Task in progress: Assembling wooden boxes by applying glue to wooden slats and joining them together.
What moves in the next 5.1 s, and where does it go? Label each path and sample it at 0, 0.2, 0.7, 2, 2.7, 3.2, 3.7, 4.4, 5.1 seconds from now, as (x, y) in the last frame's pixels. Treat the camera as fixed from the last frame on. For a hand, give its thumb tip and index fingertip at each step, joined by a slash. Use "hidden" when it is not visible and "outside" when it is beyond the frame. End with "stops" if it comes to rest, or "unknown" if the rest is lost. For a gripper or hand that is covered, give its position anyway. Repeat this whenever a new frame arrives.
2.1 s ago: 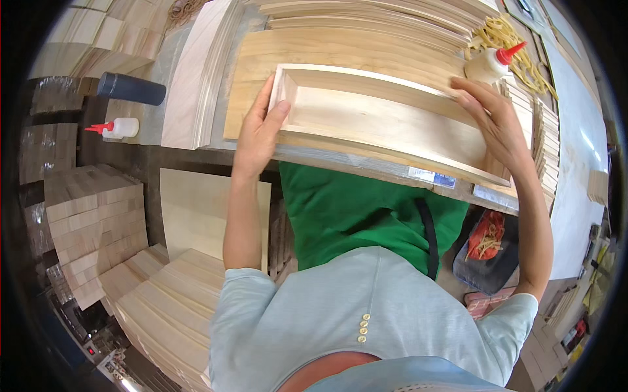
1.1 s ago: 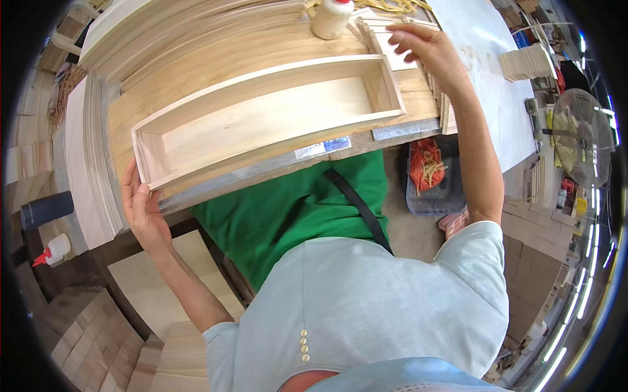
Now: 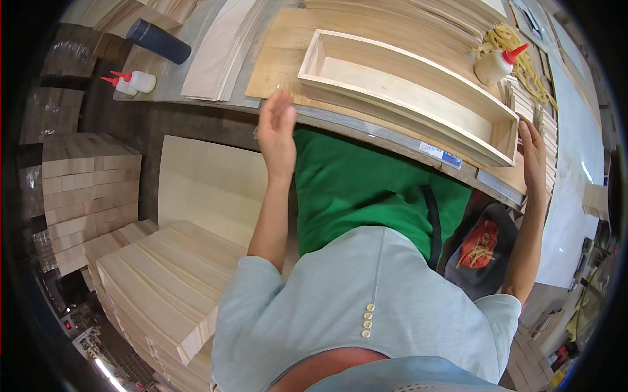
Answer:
long open wooden box: (412, 93) (440, 98) (464, 121) (223, 126) (142, 310) (140, 310) hidden hidden hidden
long grooved wooden slat: hidden hidden hidden hidden hidden hidden hidden outside (401, 84)
long grooved wooden slat: hidden hidden hidden hidden hidden hidden hidden outside (387, 73)
left hand: (294, 107)/(285, 90) (371, 130)/(364, 101) (506, 164)/(494, 154) (251, 190)/(191, 177) (142, 353)/(134, 340) (138, 353)/(130, 342) unknown
right hand: (524, 122)/(516, 116) (514, 115)/(508, 109) (505, 105)/(500, 106) (291, 130)/(268, 107) (262, 216)/(248, 202) (286, 207)/(272, 196) (362, 128)/(353, 113) (494, 11)/(500, 13) (470, 129)/(483, 114)

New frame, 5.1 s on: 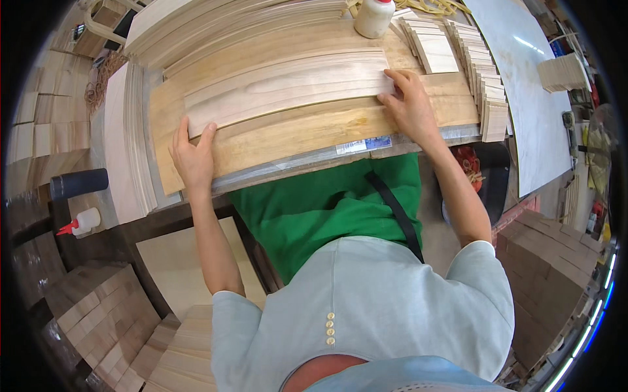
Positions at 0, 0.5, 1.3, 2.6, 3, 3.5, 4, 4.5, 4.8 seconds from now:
large glue bottle with red nozzle: (375, 16) (375, 16) (375, 16) (318, 69) (249, 27) (198, 50) (198, 54) (267, 21) (362, 10)
long grooved wooden slat: (289, 96) (299, 144) (304, 135) (298, 133) stops
left hand: (207, 129)/(182, 122) (219, 184)/(192, 161) (230, 180)/(199, 131) (325, 105)/(294, 68) (259, 169)/(244, 111) unknown
right hand: (383, 97)/(390, 72) (398, 149)/(402, 119) (392, 87)/(411, 45) (362, 66)/(342, 48) (268, 24)/(265, 6) (204, 48)/(208, 22) (199, 55)/(207, 25) (272, 30)/outside (368, 18)/outside

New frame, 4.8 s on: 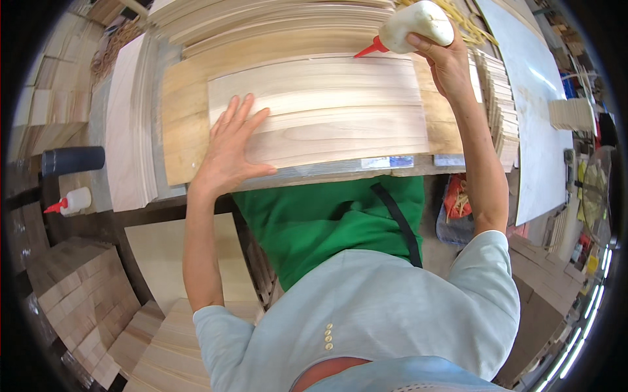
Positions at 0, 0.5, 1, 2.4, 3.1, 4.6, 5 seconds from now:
large glue bottle with red nozzle: (412, 27) (470, 45) (282, 65) (368, 68) (233, 79) (357, 78) (413, 84)
left hand: (268, 172)/(267, 111) (260, 172)/(259, 108) (229, 158)/(215, 99) (222, 158)/(211, 98) (229, 158)/(211, 98) (223, 159)/(213, 97) (219, 159)/(213, 99)
right hand: (413, 36)/(420, 12) (470, 49)/(475, 33) (291, 76)/(292, 40) (367, 81)/(371, 47) (234, 95)/(230, 56) (351, 91)/(362, 58) (405, 96)/(418, 65)

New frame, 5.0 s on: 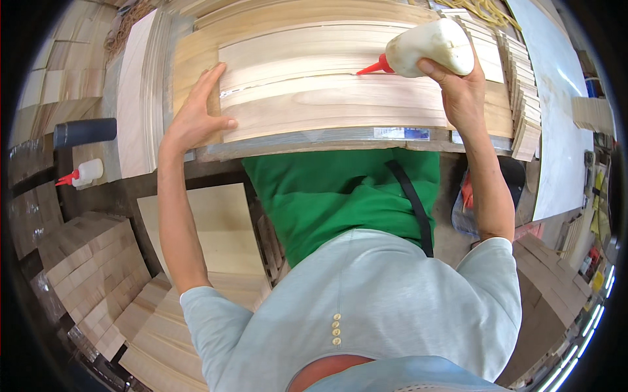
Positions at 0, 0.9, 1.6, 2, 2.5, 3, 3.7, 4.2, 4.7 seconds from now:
large glue bottle with red nozzle: (426, 49) (512, 80) (489, 49) (492, 60) (500, 97) (506, 140) (406, 5) outside (326, 2)
left hand: (228, 125)/(224, 66) (237, 120)/(245, 57) (318, 134)/(337, 60) (321, 131)/(337, 62) (322, 129)/(335, 60) (329, 125)/(343, 58) (369, 45)/(347, 26) (304, 96)/(296, 92) (314, 99)/(304, 100)
right hand: (419, 63)/(433, 33) (517, 83)/(516, 69) (492, 47)/(496, 40) (495, 58)/(504, 51) (504, 96)/(507, 87) (510, 142)/(514, 130) (426, 7)/outside outside outside

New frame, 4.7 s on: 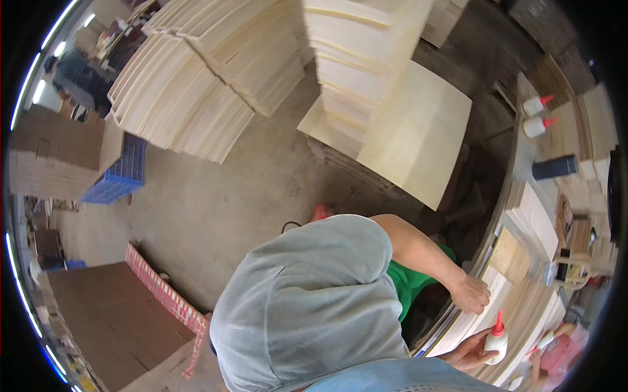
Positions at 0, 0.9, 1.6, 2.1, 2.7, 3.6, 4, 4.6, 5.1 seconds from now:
large glue bottle with red nozzle: (496, 343) (523, 286) (518, 275) (521, 273) (528, 278) (535, 293) (521, 317) outside (451, 390)
left hand: (469, 314)/(470, 308) (448, 311)/(476, 321) (449, 313)/(476, 321) (448, 313)/(475, 320) (447, 313)/(475, 320) (446, 312)/(475, 318) (447, 309)/(476, 317) (463, 304)/(486, 310) (517, 216)/(531, 205)
right hand: (497, 353)/(502, 336) (522, 293)/(524, 288) (513, 282)/(519, 275) (516, 276)/(521, 270) (522, 280)/(530, 274) (530, 293)/(538, 293) (518, 315)/(522, 318) outside (447, 385)/(448, 386)

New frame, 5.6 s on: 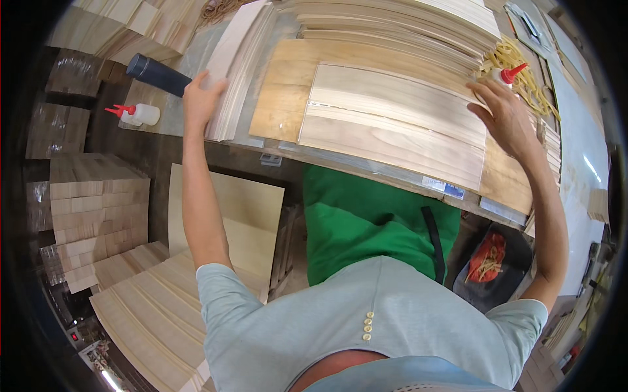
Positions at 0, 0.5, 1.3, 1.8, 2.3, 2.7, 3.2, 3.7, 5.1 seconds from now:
thin pinkish plywood panel: (224, 59) (413, 148) (423, 114) (419, 113) (428, 118) (439, 123) (437, 122) stops
small square wooden end piece: hidden (544, 226) (544, 226) (544, 226) (544, 226) (544, 226) (538, 224) (539, 215) (493, 168)
left hand: (224, 82)/(208, 72) (290, 163)/(310, 124) (311, 93)/(313, 83) (319, 90)/(319, 81) (412, 117)/(409, 112) (397, 105)/(399, 95) (396, 105)/(398, 96) (399, 106)/(404, 97) (406, 121)/(420, 89)
right hand: (476, 103)/(475, 85) (484, 156)/(490, 124) (489, 143)/(490, 134) (492, 146)/(493, 138) (501, 157)/(502, 145) (541, 243)/(552, 248) (533, 233)/(537, 237) (539, 230)/(541, 221) (529, 214)/(554, 218)

